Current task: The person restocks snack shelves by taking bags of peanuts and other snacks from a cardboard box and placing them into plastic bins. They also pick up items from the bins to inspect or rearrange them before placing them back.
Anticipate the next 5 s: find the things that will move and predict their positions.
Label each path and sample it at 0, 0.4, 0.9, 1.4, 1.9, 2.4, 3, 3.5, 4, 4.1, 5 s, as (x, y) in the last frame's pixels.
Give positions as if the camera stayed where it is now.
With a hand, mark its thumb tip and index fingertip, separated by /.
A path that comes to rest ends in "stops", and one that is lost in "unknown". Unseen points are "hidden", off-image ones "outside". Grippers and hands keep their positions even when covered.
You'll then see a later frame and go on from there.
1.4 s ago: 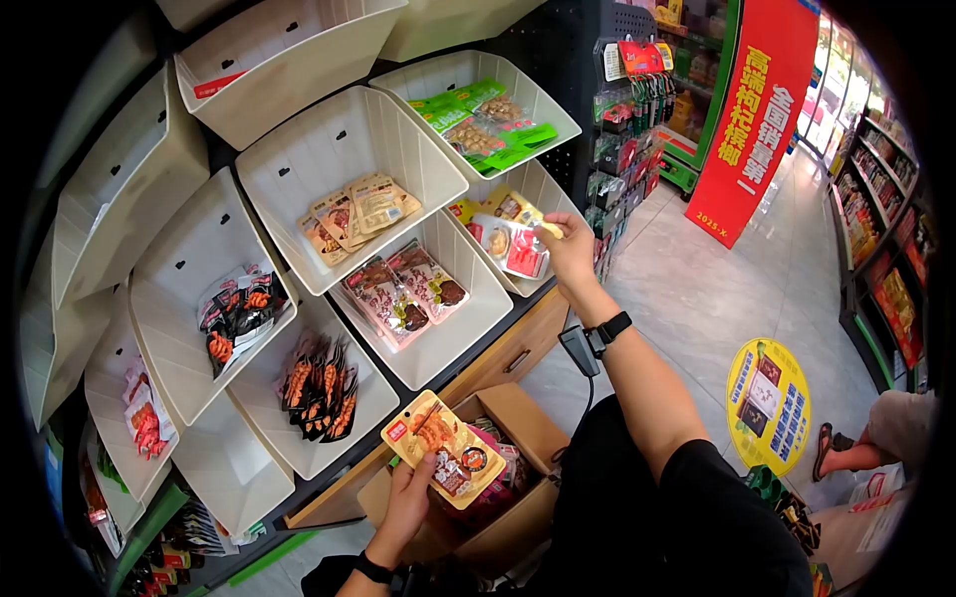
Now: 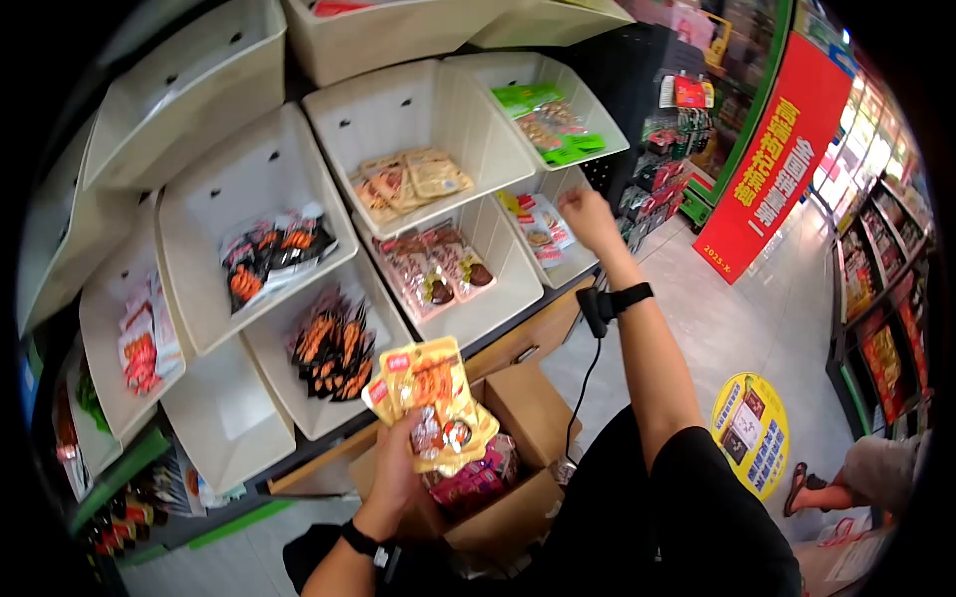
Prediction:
stack of gold snack pouches: (429, 406) (432, 426) (440, 430) (447, 429) (453, 430) (456, 432) (458, 435) stops
white and red snack packet: (545, 227) (539, 211) (560, 187) (555, 185) (547, 204) (567, 203) stops
left hand: (411, 414)/(417, 395) (415, 431)/(419, 416) (424, 434)/(430, 423) (433, 432)/(439, 421) (440, 432)/(447, 423) (443, 434)/(447, 424) (445, 437)/(451, 428) (449, 438)/(456, 432) stops
right hand: (555, 205)/(560, 204) (528, 245)/(547, 223) (545, 203)/(562, 195) (540, 205)/(561, 188) (550, 233)/(548, 219) (542, 262)/(534, 212) (538, 265)/(541, 241) (527, 258)/(543, 239) (524, 229)/(537, 224) (518, 228)/(532, 222) (513, 238)/(523, 227)

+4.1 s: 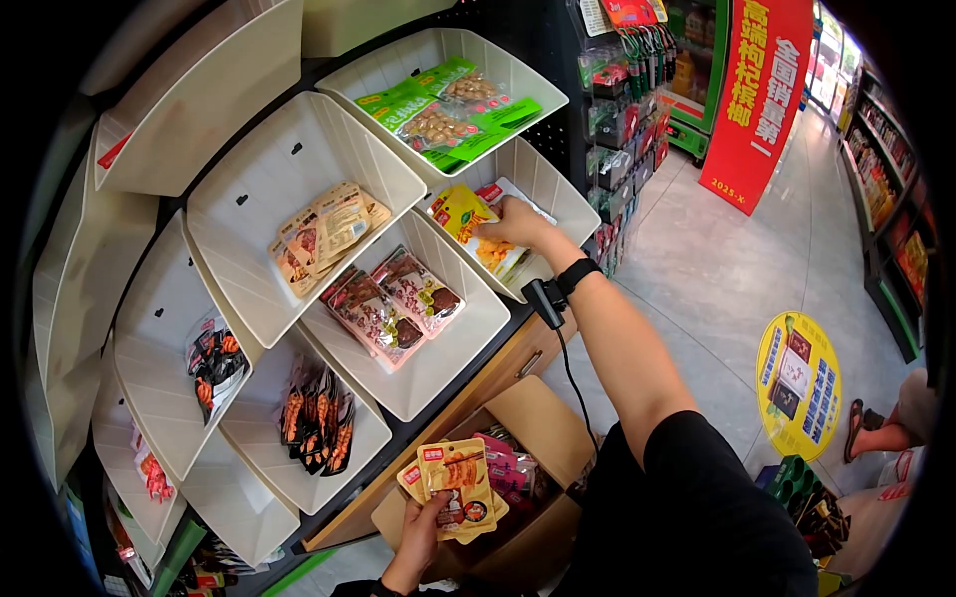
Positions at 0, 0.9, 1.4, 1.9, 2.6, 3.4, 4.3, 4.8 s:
stack of gold snack pouches: (454, 488) (457, 490) (460, 488) (419, 488) (359, 515) (404, 515) (359, 478) (488, 214)
white and red snack packet: (508, 197) (508, 197) (501, 200) (499, 223) stops
left hand: (442, 494)/(449, 485) (444, 496)/(452, 486) (446, 493)/(455, 483) (408, 493)/(420, 478) (340, 507)/(351, 489) (394, 535)/(391, 518) (376, 505)/(372, 492) (382, 507)/(381, 489)
right hand: (475, 234)/(495, 219) (473, 247)/(484, 229) (485, 225)/(488, 210) (495, 208)/(499, 204) (384, 513)/(376, 497) (399, 485)/(401, 477) (396, 512)/(368, 471) (484, 255)/(508, 227)

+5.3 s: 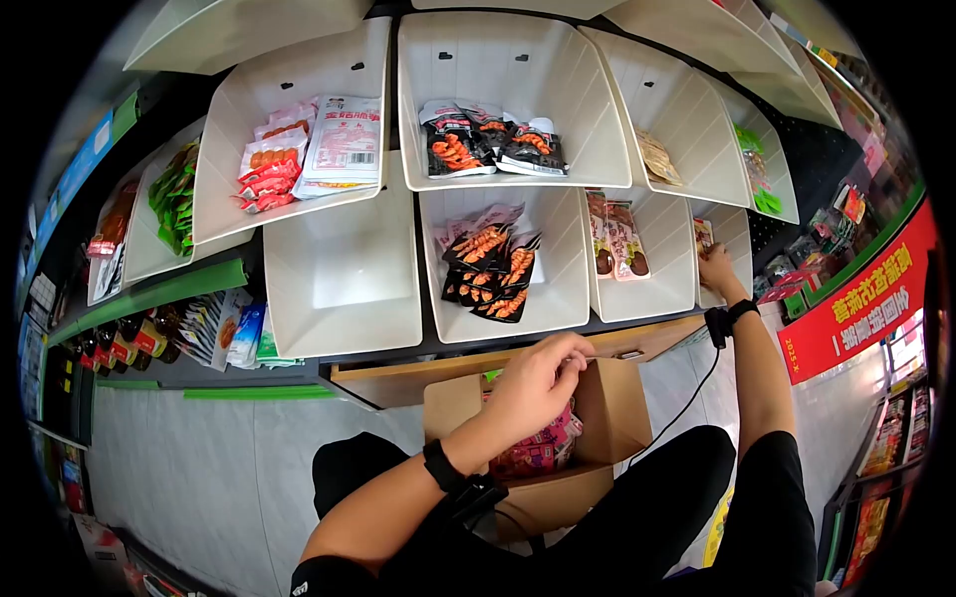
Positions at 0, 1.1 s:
stack of gold snack pouches: (704, 236) (727, 247)
left hand: (575, 360)/(586, 350) (484, 231)/(477, 231)
right hand: (694, 254)/(712, 247) (575, 276)/(564, 282)

